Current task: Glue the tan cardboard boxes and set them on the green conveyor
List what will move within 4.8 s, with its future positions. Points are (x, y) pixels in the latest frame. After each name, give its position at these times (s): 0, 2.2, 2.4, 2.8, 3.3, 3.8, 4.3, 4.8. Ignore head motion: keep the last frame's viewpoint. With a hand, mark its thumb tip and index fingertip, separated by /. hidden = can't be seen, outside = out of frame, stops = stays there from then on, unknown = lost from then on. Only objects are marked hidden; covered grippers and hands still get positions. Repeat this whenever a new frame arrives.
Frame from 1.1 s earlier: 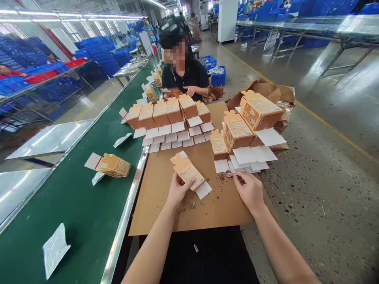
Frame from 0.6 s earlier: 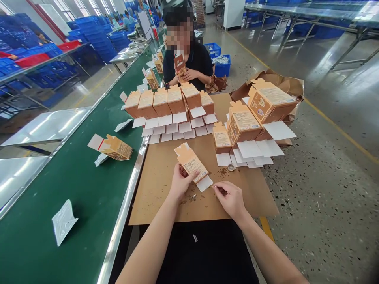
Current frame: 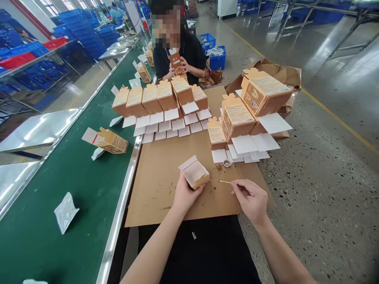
cotton swab: (227, 182) (264, 197) (264, 196) (257, 186) (234, 164) (208, 177) (210, 174) (227, 179)
tan cardboard box: (195, 174) (79, 201) stops
tan cardboard box: (265, 93) (261, 96) (254, 92) (213, 63) (164, 173) (174, 165) (181, 165) (191, 169)
left hand: (202, 184)/(192, 171) (273, 90)/(263, 80) unknown
right hand: (232, 182)/(228, 186) (275, 202)/(268, 205) (275, 200)/(270, 204) (268, 188)/(262, 192) (235, 162)/(231, 166) (211, 175)/(209, 179) (213, 173)/(210, 178) (232, 178)/(228, 183)

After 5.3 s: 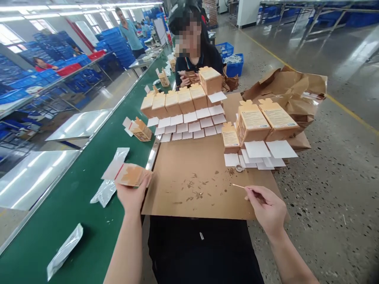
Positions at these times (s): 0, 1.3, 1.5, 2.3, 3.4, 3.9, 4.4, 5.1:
cotton swab: (240, 186) (273, 202) (267, 196) (234, 174) (233, 183) (230, 183) (253, 191) (277, 204)
tan cardboard box: (252, 122) (242, 120) (240, 120) (199, 159) (202, 167) (95, 194) (126, 176) (126, 176)
tan cardboard box: (278, 121) (278, 121) (278, 121) (278, 121) (278, 121) (278, 121) (278, 121) (287, 114)
right hand: (246, 188)/(243, 191) (285, 205)/(276, 209) (277, 197)/(270, 202) (237, 173)/(233, 176) (239, 183)/(235, 188) (236, 183)/(233, 187) (261, 192)/(255, 196) (289, 208)/(278, 210)

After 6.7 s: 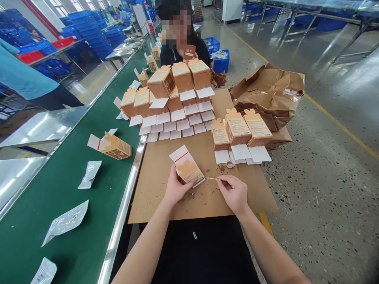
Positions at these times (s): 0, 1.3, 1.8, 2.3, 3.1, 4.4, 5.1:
cotton swab: (214, 178) (217, 182) (250, 191) (255, 188) (214, 179) (218, 185) (221, 181)
tan cardboard box: (189, 169) (90, 197) (110, 185) stops
tan cardboard box: (237, 128) (237, 128) (237, 128) (220, 139) (187, 160) (90, 198) (97, 181)
left hand: (196, 179)/(184, 166) (117, 195)/(86, 206) (210, 130)/(203, 133) unknown
right hand: (217, 178)/(213, 182) (224, 183)/(223, 187) (259, 193)/(253, 197) (264, 189)/(258, 193) (217, 179)/(212, 183) (224, 185)/(222, 189) (227, 182)/(225, 186)

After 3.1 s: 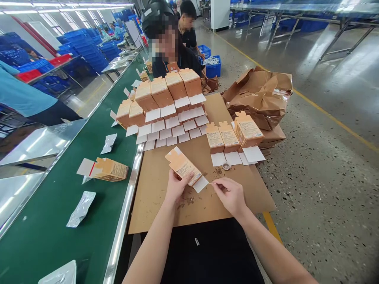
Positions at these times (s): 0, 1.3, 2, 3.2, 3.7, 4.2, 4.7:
cotton swab: (212, 183) (216, 188) (218, 184) (236, 170) (233, 167) (217, 187) (226, 186)
tan cardboard box: (184, 166) (89, 212) (96, 194) (120, 165) stops
tan cardboard box: (214, 138) (214, 138) (214, 138) (208, 142) (205, 147) (197, 160) (202, 172)
left hand: (194, 172)/(181, 167) (115, 202)/(82, 214) (116, 196)/(76, 203) (201, 144)/(198, 149) (206, 152)/(202, 150) (203, 169)/(192, 162) (208, 185)/(193, 170)
right hand: (214, 182)/(211, 186) (221, 188)/(220, 192) (224, 185)/(223, 189) (241, 170)/(236, 175) (235, 167)/(230, 171) (219, 184)/(216, 190) (231, 185)/(228, 191)

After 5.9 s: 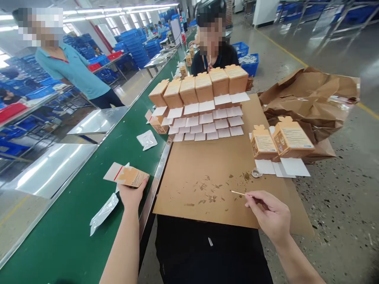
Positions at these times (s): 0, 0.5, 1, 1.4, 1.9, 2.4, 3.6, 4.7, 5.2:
cotton swab: (239, 193) (284, 205) (327, 233) (307, 202) (262, 174) (238, 186) (257, 192) hidden (279, 193)
tan cardboard box: (131, 177) (202, 166) (202, 166) (202, 166) (202, 166) (202, 166) (202, 166) (202, 166) hidden
tan cardboard box: (292, 139) (292, 139) (296, 137) (257, 142) (218, 162) (222, 164) hidden (128, 170) (149, 175)
left hand: (151, 175)/(127, 177) (177, 170)/(165, 167) (299, 139)/(283, 128) (250, 147)/(240, 140) (224, 171)/(211, 163) (227, 172)/(213, 163) unknown
right hand: (247, 193)/(244, 198) (298, 208)/(289, 214) (346, 241)/(331, 243) (320, 205)/(308, 208) (265, 173)/(259, 177) (238, 185)/(234, 192) (266, 191)/(262, 197) unknown

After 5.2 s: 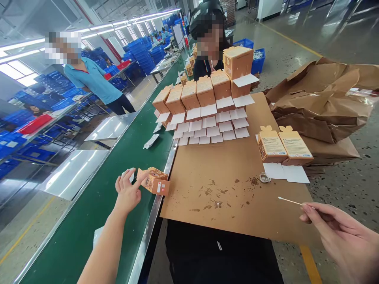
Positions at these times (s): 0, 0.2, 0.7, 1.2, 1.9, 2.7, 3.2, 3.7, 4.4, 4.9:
cotton swab: (291, 201) (296, 202) (288, 201) (295, 206) (296, 211) (279, 201) (320, 224) (350, 246) (271, 178) (246, 189)
tan cardboard box: (155, 181) (157, 179) (161, 162) (178, 176) (182, 177) (142, 177) (172, 171) stops
tan cardboard box: (271, 145) (271, 145) (271, 145) (271, 145) (271, 145) (271, 145) (271, 145) (249, 154) (215, 167) (220, 171)
right hand: (300, 201)/(304, 205) (303, 202)/(307, 205) (296, 202)/(297, 205) (306, 207)/(306, 211) (308, 215)/(306, 217) (291, 205)/(292, 207) (336, 228)/(328, 232) (373, 256)/(356, 259) (270, 178)/(266, 182) (251, 188)/(247, 194)

